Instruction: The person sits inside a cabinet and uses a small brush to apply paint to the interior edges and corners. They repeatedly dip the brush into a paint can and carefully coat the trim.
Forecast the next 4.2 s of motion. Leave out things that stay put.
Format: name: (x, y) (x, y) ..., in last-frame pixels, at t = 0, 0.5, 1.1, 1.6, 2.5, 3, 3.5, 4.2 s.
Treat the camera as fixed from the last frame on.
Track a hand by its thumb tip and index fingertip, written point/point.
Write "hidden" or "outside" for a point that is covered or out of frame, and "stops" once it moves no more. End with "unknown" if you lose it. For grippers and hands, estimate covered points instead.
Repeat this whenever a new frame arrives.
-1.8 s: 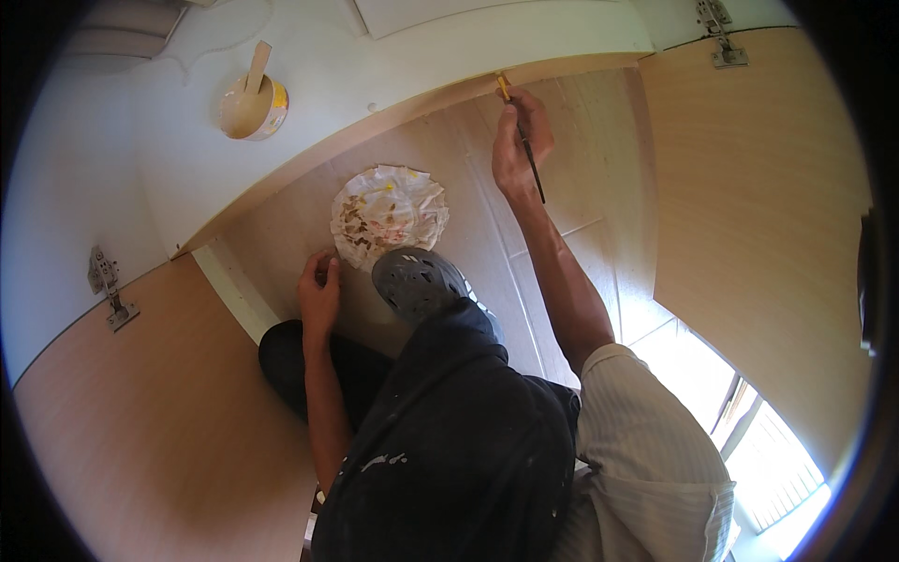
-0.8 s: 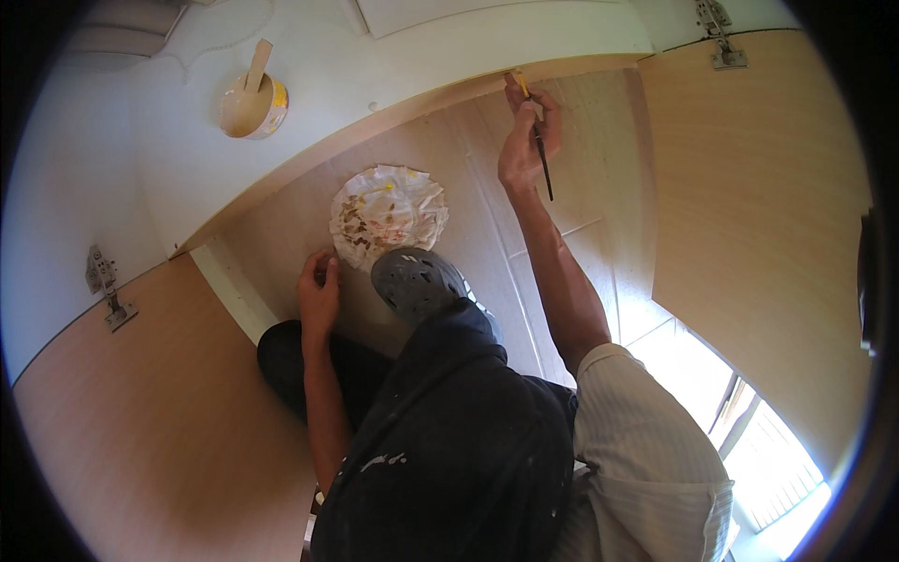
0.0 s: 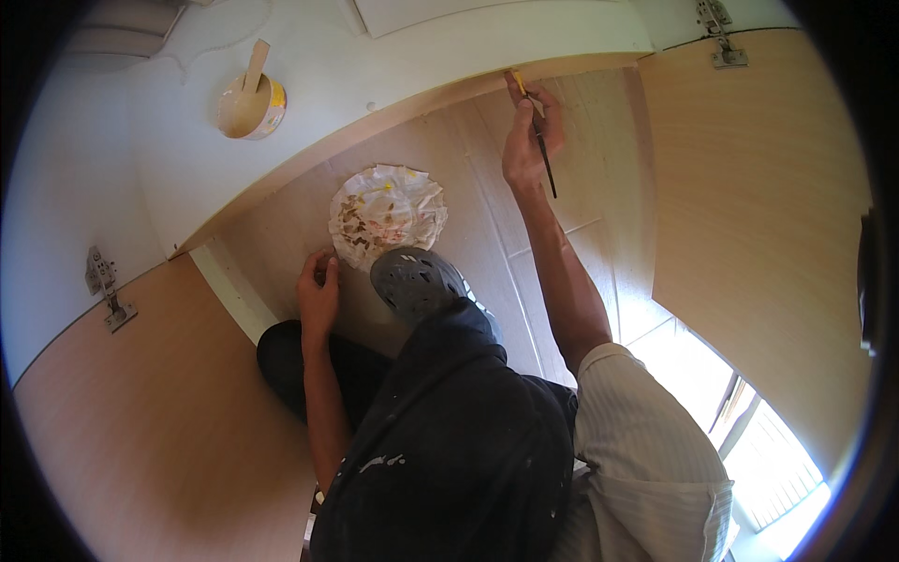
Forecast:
small black and yellow paintbrush: (539, 132) (538, 132) (533, 136) (536, 135) (532, 135) (529, 138) (523, 139) (515, 141)
right hand: (528, 102)/(527, 85) (524, 102)/(526, 85) (521, 102)/(521, 85) (521, 102)/(524, 85) (520, 104)/(521, 87) (518, 106)/(517, 88) (512, 107)/(510, 90) (505, 108)/(506, 90)

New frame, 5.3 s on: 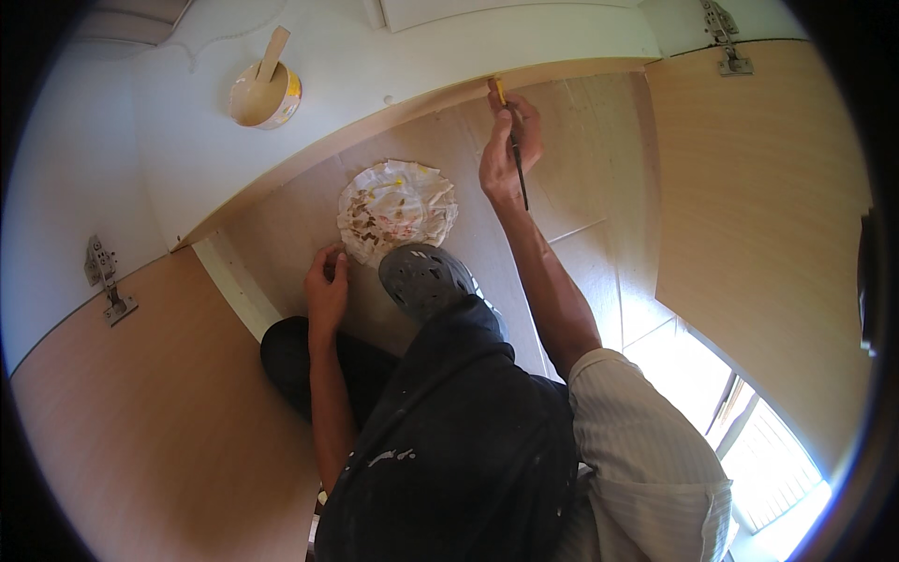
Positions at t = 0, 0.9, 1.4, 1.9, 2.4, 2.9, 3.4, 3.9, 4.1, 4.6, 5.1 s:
small black and yellow paintbrush: (514, 143) (505, 146) (500, 146) (507, 144) (503, 145) (500, 146) (500, 148) (502, 148) (502, 148) (498, 149) (486, 151)
right hand: (503, 111)/(506, 95) (492, 115)/(496, 97) (487, 116)/(492, 98) (498, 111)/(499, 95) (492, 112)/(497, 95) (489, 114)/(494, 97) (488, 115)/(493, 98) (492, 116)/(495, 99) (490, 116)/(494, 99) (486, 116)/(489, 100) (474, 120)/(479, 101)

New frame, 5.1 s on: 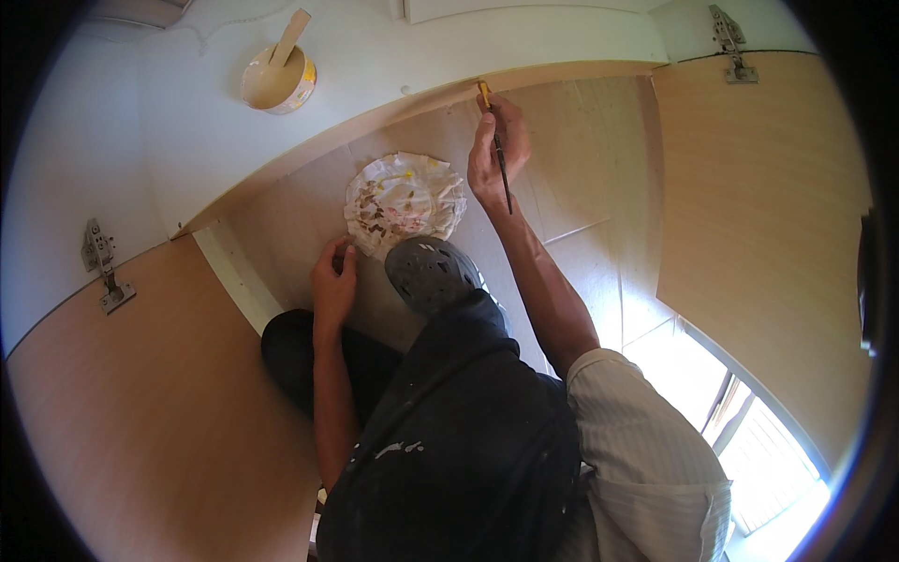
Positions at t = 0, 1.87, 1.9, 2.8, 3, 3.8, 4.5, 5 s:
small black and yellow paintbrush: (499, 146) (483, 152) (483, 152) (476, 154) (472, 156) (465, 157) stops
right hand: (487, 115)/(493, 97) (471, 119)/(473, 102) (469, 119)/(471, 103) (461, 122)/(460, 107) (458, 123)/(459, 107) (452, 126)/(451, 109) (449, 127)/(447, 110) (447, 131)/(448, 113)

